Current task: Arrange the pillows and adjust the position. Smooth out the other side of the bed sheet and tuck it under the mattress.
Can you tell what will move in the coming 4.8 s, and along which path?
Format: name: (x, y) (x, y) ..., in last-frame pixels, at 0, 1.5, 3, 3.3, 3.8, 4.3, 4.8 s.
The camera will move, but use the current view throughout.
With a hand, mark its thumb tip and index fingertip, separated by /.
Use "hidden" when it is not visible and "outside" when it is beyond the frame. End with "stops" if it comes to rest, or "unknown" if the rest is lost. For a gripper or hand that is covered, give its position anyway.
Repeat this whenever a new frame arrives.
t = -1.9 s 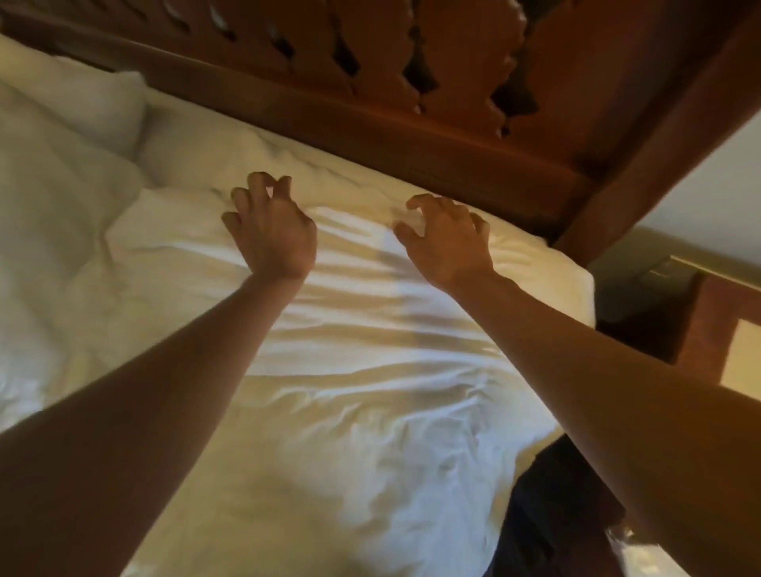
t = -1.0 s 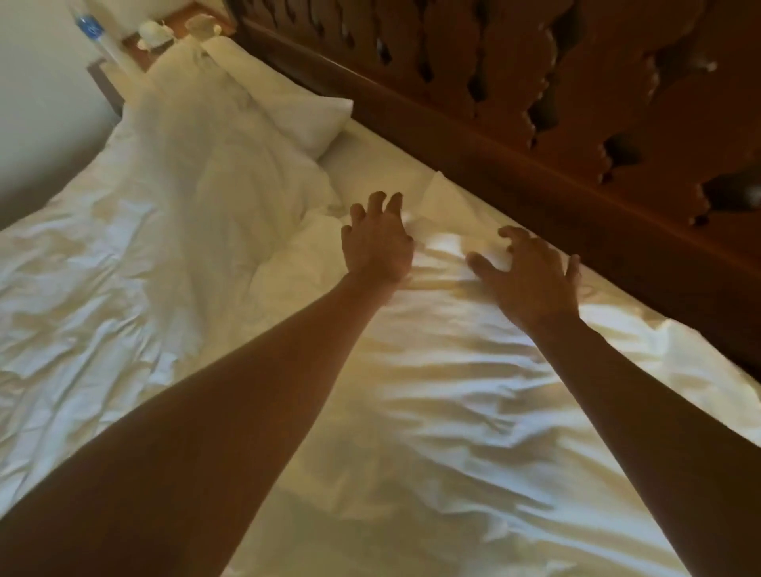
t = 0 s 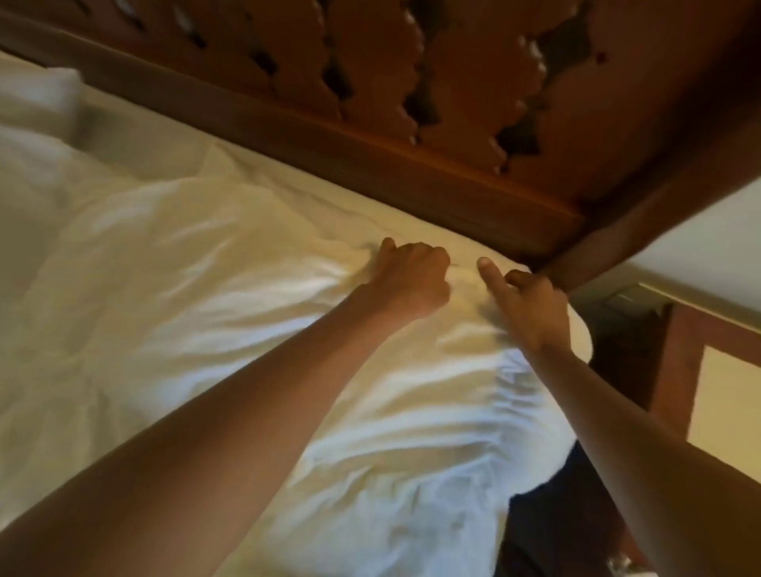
white duvet: (178, 345) (202, 366) outside stops
left hand: (452, 278)/(446, 263) (522, 347)/(517, 300) unknown
right hand: (488, 257)/(490, 297) (558, 395)/(569, 382) unknown

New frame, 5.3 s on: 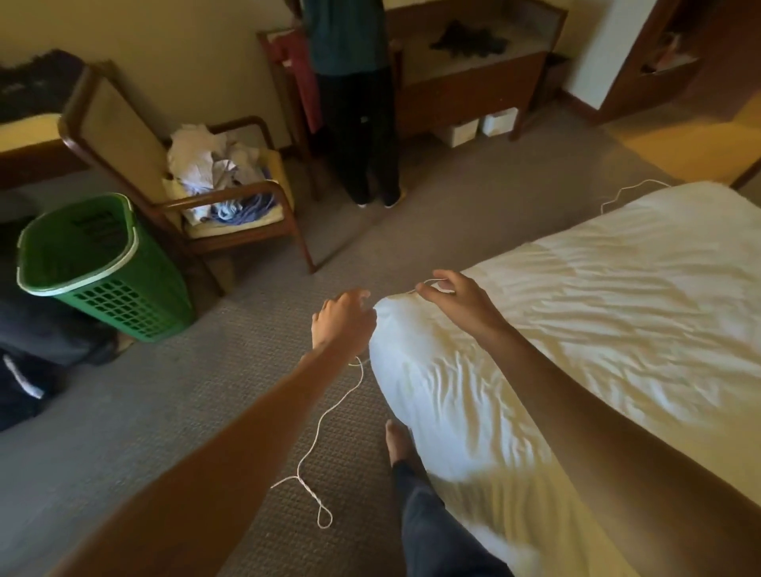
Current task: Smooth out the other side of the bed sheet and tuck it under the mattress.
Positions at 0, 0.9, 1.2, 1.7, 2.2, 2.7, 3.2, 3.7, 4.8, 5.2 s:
left hand: (368, 311)/(370, 290) (355, 103)/(360, 100) (398, 71)/(403, 71) (509, 37)/(514, 33) (606, 11)/(611, 11) (725, 11)/(732, 14) outside outside outside outside
right hand: (417, 282)/(432, 270) (376, 87)/(390, 93) (417, 66)/(431, 76) (527, 26)/(538, 36) (624, 3)/(637, 13) (752, 1)/outside outside outside outside outside

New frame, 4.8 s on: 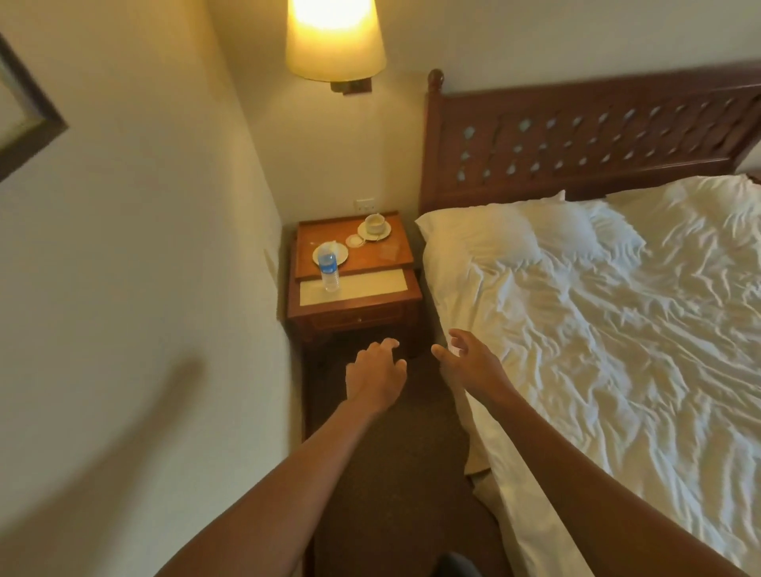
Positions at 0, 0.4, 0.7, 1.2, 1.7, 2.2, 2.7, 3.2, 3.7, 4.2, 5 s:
white duvet: (654, 345) (654, 345) (654, 345) (654, 345) (536, 373) (590, 358) (708, 321) (747, 338) (743, 330) (717, 340) (711, 342)
left hand: (403, 358)/(395, 337) (421, 259)/(417, 251) (433, 237)/(432, 235) (432, 245)/(431, 249) (438, 251)/(432, 251) (444, 233)/(438, 231) (530, 176)/(544, 176) (606, 146)/(598, 162) (637, 163)/(624, 177) (615, 199)/(608, 207) (619, 213)/(617, 213)
right hand: (432, 343)/(450, 326) (449, 245)/(462, 243) (454, 233)/(464, 238) (437, 275)/(439, 284) (433, 301)/(432, 304) (463, 272)/(461, 276) (566, 223)/(570, 223) (649, 195)/(654, 196) (682, 199)/(683, 201) (658, 226)/(658, 229) (639, 226)/(642, 233)

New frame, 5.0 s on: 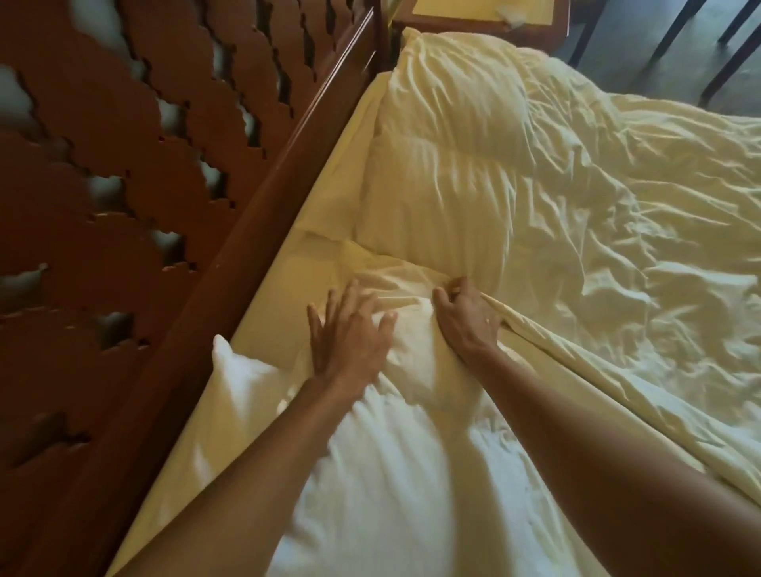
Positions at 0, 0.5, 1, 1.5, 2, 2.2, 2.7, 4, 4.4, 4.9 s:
white duvet: (606, 309) (709, 356) (709, 356) (709, 356) (672, 373) (670, 353) (647, 317) (630, 331) stops
left hand: (387, 307)/(376, 294) (416, 395)/(409, 363) outside outside outside outside outside outside outside outside
right hand: (443, 290)/(451, 289) (480, 372)/(487, 347) outside outside outside outside outside outside outside outside

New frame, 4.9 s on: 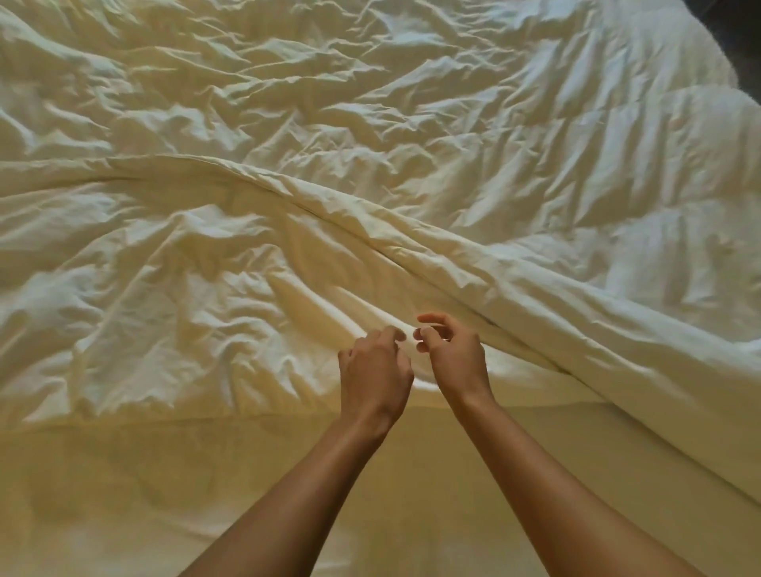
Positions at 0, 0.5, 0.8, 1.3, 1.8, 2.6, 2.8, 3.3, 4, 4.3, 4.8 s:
white duvet: (309, 202) (309, 202) (338, 188) (347, 192) (356, 180) (345, 128) (340, 135) (327, 155) (338, 183) stops
left hand: (397, 343)/(405, 330) (398, 311)/(407, 305) (397, 246)/(402, 248) (405, 223)/(406, 239) (405, 201)/(418, 195) (377, 140)/(381, 139) (392, 128)/(398, 129) (410, 165)/(379, 143) (455, 242)/(443, 225) (538, 304)/(530, 289) (656, 292)/(649, 284)
right hand: (428, 330)/(416, 318) (434, 290)/(427, 293) (456, 251)/(438, 265) (464, 235)/(458, 245) (458, 205)/(463, 221) (460, 137)/(462, 111) (465, 133)/(474, 114) (457, 157)/(475, 134) (510, 238)/(509, 216) (583, 317)/(575, 296) (674, 303)/(661, 288)

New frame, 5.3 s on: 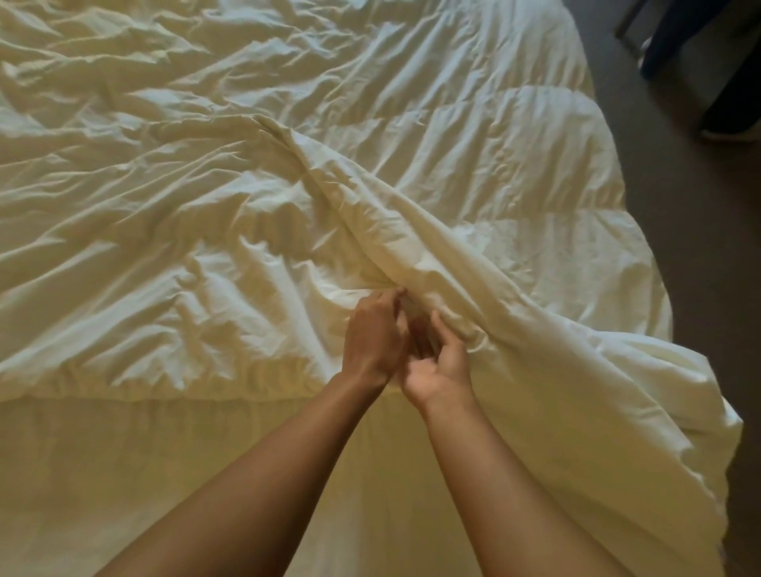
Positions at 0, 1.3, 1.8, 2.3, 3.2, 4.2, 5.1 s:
white duvet: (250, 190) (306, 124) (307, 132) (354, 141) stops
left hand: (397, 305)/(402, 286) (395, 113)/(395, 107) (417, 127)/(396, 104) (451, 182)/(435, 152) outside unknown
right hand: (423, 308)/(416, 309) (519, 67)/(508, 83) (468, 64)/(472, 90) (486, 174)/(488, 154) outside unknown

